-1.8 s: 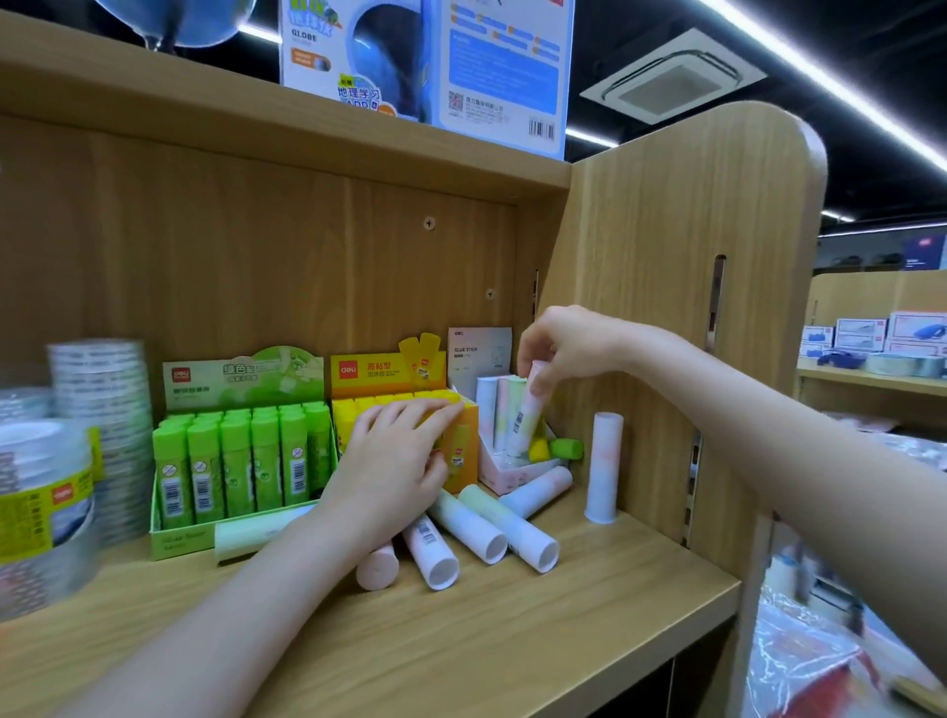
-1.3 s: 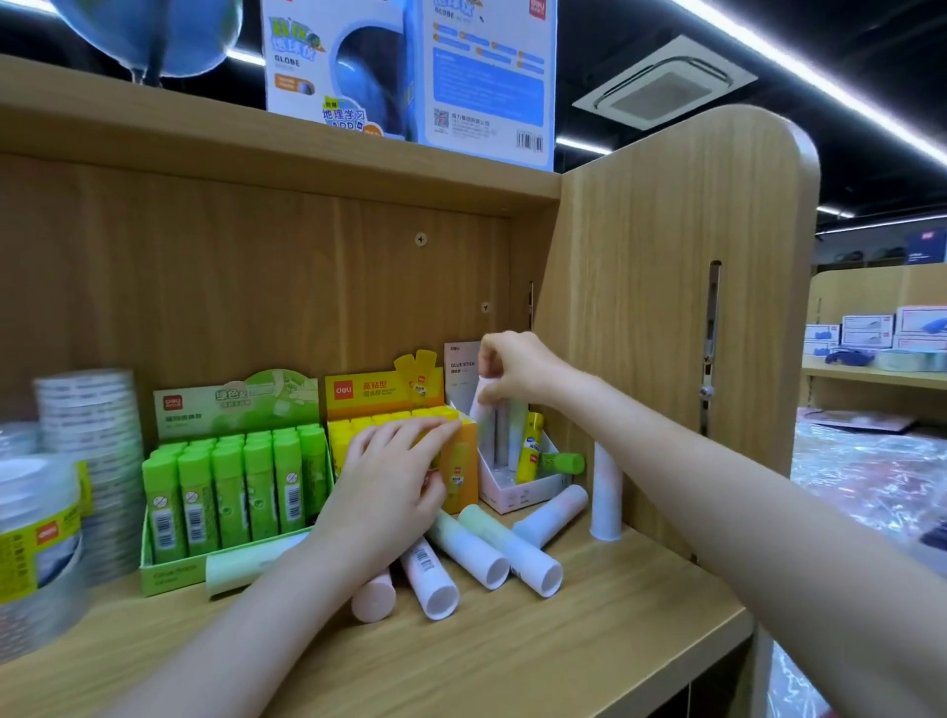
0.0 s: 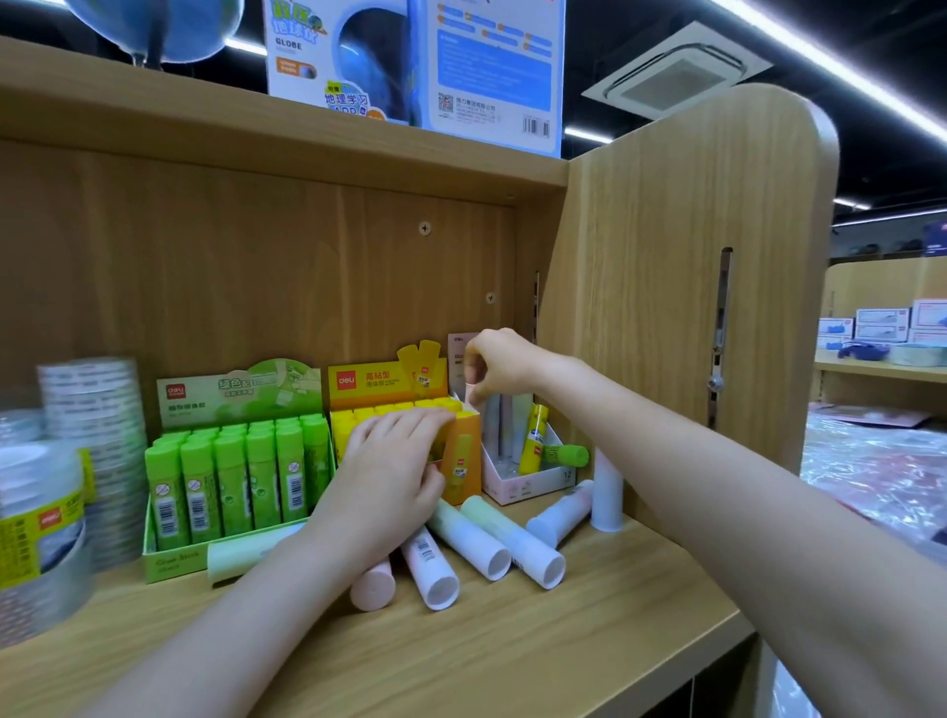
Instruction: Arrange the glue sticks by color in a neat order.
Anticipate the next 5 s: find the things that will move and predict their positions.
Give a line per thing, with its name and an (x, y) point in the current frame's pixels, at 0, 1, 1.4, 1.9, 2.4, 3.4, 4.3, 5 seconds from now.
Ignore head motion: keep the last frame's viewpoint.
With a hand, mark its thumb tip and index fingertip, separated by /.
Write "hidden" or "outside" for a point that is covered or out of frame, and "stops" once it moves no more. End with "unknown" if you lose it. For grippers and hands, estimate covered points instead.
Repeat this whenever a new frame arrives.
pastel pink glue stick: (473, 406) (490, 418) (493, 420) (489, 420) (487, 418) (507, 422) (500, 424) (495, 427)
yellow glue stick: (534, 440) (534, 440) (534, 440) (534, 440) (534, 440) (534, 440) (534, 440) (528, 404)
left hand: (434, 461)/(455, 418) (482, 467)/(494, 434) (474, 463)/(488, 432) (454, 516)/(456, 463) (469, 509)/(463, 458) (475, 499)/(462, 455) (479, 506)/(465, 462) (472, 442)/(476, 392)
right hand: (466, 403)/(469, 388) (471, 396)/(462, 377) (472, 400)/(471, 381) (476, 393)/(469, 385) (471, 386)/(466, 385) (485, 393)/(483, 380) (492, 403)/(489, 389) (543, 399)/(535, 394)

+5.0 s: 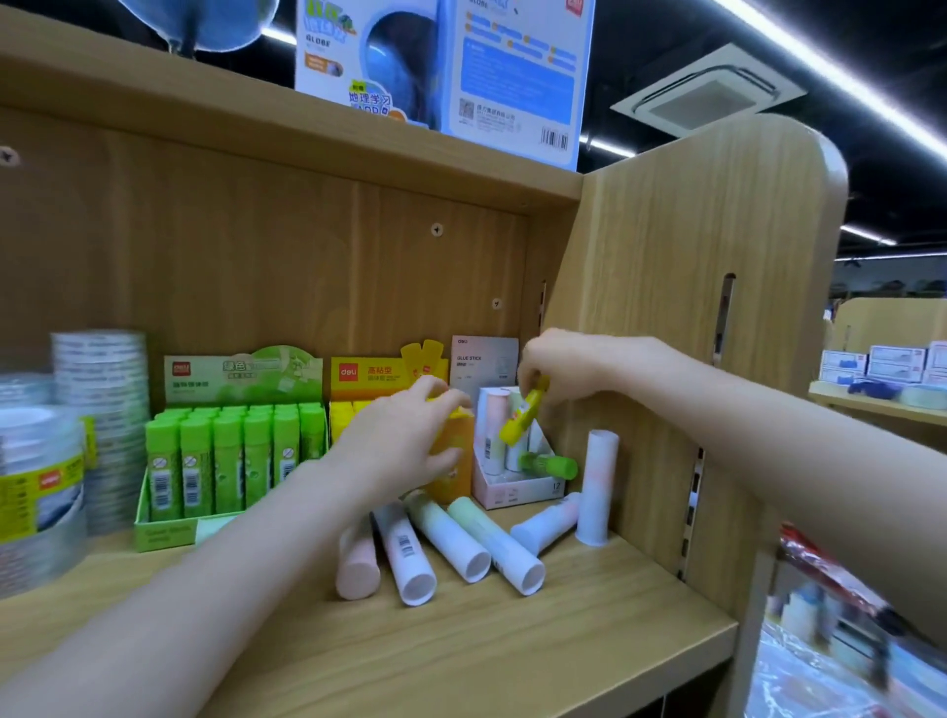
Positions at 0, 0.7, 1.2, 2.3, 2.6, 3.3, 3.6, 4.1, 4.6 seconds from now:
yellow glue stick: (524, 412) (452, 370) (438, 416) hidden hidden hidden hidden hidden hidden
bright green glue stick: (549, 465) (549, 465) (549, 465) (437, 363) (307, 434) (314, 447) stops
pastel green-white glue stick: (497, 545) (497, 545) (497, 545) (497, 545) (497, 545) (497, 545) (500, 541) (528, 414) (498, 424)
left hand: (464, 444)/(473, 395) (440, 436)/(421, 400) (440, 429)/(426, 391) (296, 406)/(317, 382) (209, 454)/(255, 396) (219, 446)/(260, 395) (372, 433)/(398, 389) (429, 438)/(453, 396) (419, 453)/(450, 406)
right hand: (539, 408)/(532, 402) (446, 392)/(442, 342) (455, 398)/(450, 400) (436, 342)/(440, 310) (299, 410)/(306, 381) (405, 414)/(390, 388) (492, 548)/(478, 509) (515, 390)/(528, 373) (489, 432)/(495, 376)

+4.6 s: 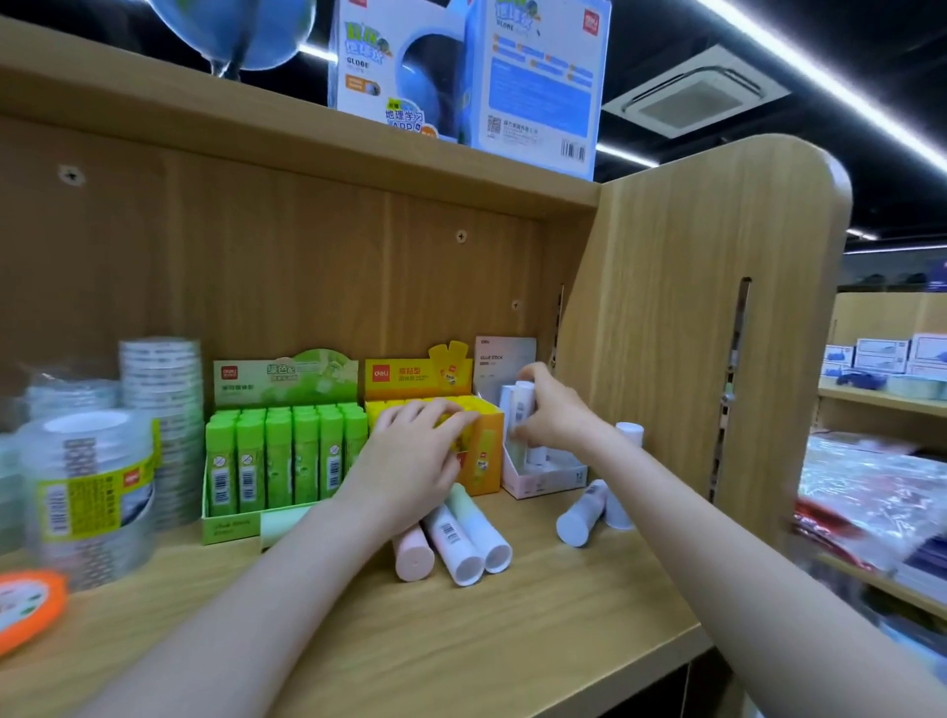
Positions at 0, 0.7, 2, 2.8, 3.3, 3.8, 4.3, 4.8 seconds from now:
pastel green-white glue stick: (522, 419) (557, 416) (557, 430) stops
pastel pink-blue glue stick: (623, 474) (623, 474) (623, 474) (623, 474) (623, 474) (547, 359) (556, 365) (527, 432)
right hand: (515, 427)/(517, 375) (559, 417)/(544, 399) (556, 415)/(549, 395) (545, 412)/(541, 394) (594, 419)/(571, 395) (557, 352)/(560, 355) (561, 370)/(564, 366) (526, 432)/(529, 398)

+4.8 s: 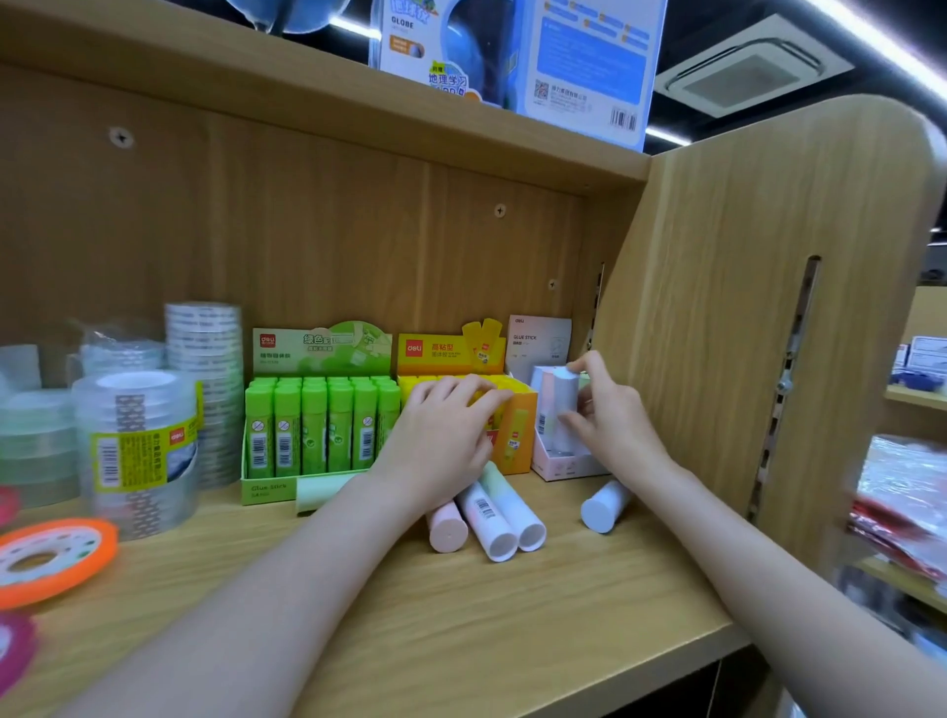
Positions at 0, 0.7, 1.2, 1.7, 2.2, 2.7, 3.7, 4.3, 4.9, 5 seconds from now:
pastel pink-blue glue stick: (607, 505) (607, 505) (610, 388) (603, 418) (605, 418) (609, 425) stops
pastel green-white glue stick: (512, 508) (512, 508) (512, 508) (512, 508) (512, 508) (599, 517) (580, 420) stops
pastel blue-white glue stick: (487, 520) (487, 520) (487, 520) (487, 520) (487, 520) (487, 520) (487, 520) (479, 513) (590, 366) (564, 383)
left hand: (485, 425)/(511, 386) (487, 428)/(510, 389) (487, 430)/(510, 390) (487, 428)/(510, 389) (487, 425)/(513, 388) (486, 422)/(514, 381) (489, 421)/(515, 376) (451, 397)/(462, 385) stops
right hand: (559, 414)/(564, 379) (622, 410)/(575, 392) (599, 393)/(596, 341) (593, 392)/(603, 380) (597, 372)/(602, 365) (576, 523)/(542, 450) (568, 381)/(579, 370) (452, 494)/(470, 467) (581, 354)/(615, 323) (550, 370)/(576, 341)

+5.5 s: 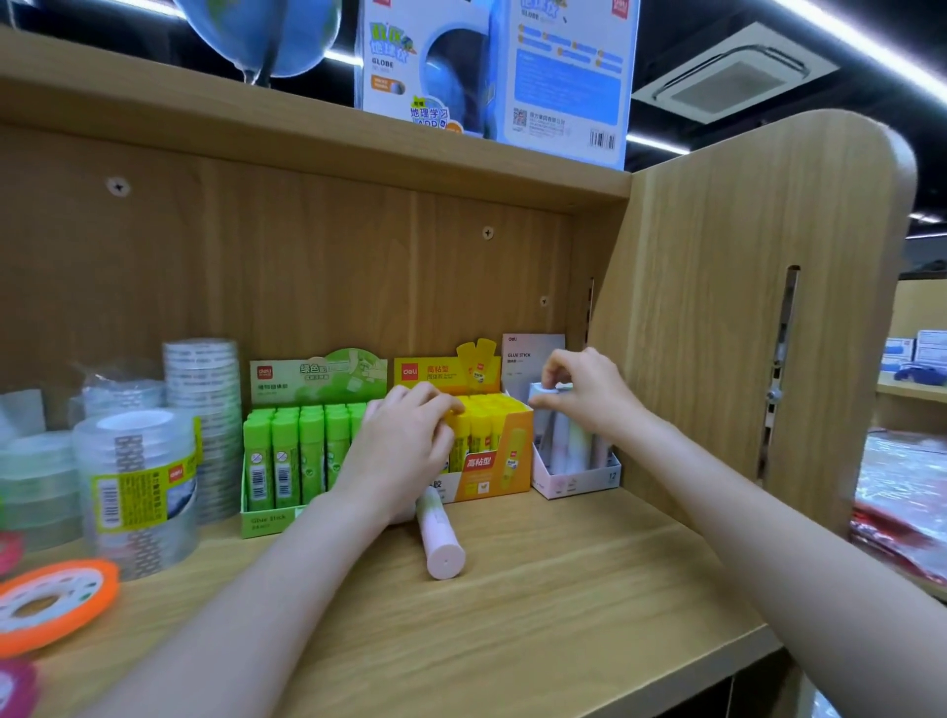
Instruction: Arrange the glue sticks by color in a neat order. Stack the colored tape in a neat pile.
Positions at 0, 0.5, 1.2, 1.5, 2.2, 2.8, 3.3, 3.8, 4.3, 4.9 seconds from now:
pastel pink glue stick: (438, 534) (438, 534) (438, 534) (438, 534) (438, 534) (438, 534) (562, 471) (546, 418) (545, 428) (546, 436)
left hand: (447, 410)/(461, 401) (528, 439)/(537, 413) (513, 470)/(520, 447) (514, 465)/(520, 448) (513, 463)/(520, 446) (393, 440)/(403, 416) (431, 415)/(440, 388) (481, 507)/(501, 471) (485, 495)/(513, 469) (488, 495)/(518, 469)
right hand: (523, 398)/(543, 387) (534, 409)/(540, 386) (526, 397)/(544, 381) (520, 397)/(534, 383) (525, 395)/(532, 383) (542, 394)/(534, 402) (568, 443)/(555, 437) (534, 382)/(557, 382) (535, 399)/(555, 390) (530, 401)/(557, 400)

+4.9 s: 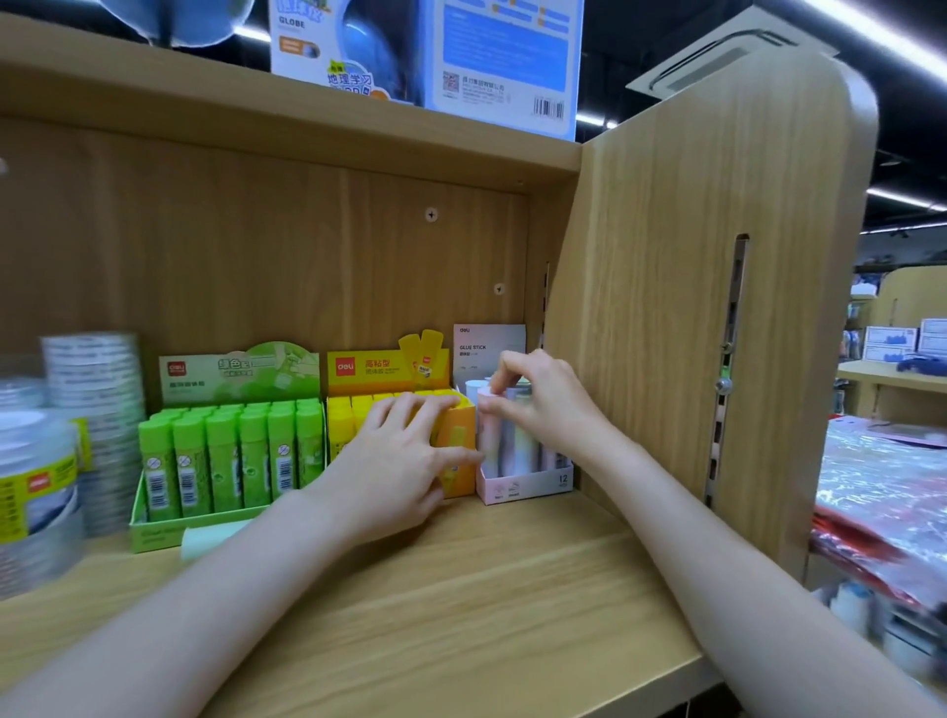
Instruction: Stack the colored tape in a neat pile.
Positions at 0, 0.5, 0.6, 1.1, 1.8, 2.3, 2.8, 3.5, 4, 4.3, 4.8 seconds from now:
pastel green-blue glue stick: (215, 540) (215, 540) (229, 542) (299, 552) (505, 385) (544, 375) (488, 419) (493, 438) stops
left hand: (424, 501)/(462, 472) (433, 466)/(473, 427) (391, 444)/(427, 405) (246, 471)/(292, 420) (414, 456)/(434, 396) (400, 486)/(416, 429) (400, 489)/(417, 427) (402, 487)/(419, 421) (379, 516)/(409, 422) (408, 515)/(429, 428) (211, 553)/(231, 462)
right hand: (474, 397)/(498, 396) (516, 381)/(504, 379) (524, 382)/(513, 382) (345, 556)/(366, 525) (504, 410)/(544, 316) (524, 379)/(574, 289) (473, 413)/(499, 384) (494, 411)/(498, 401) (502, 487)/(506, 378) (502, 480)/(519, 369) (388, 494)/(368, 420)

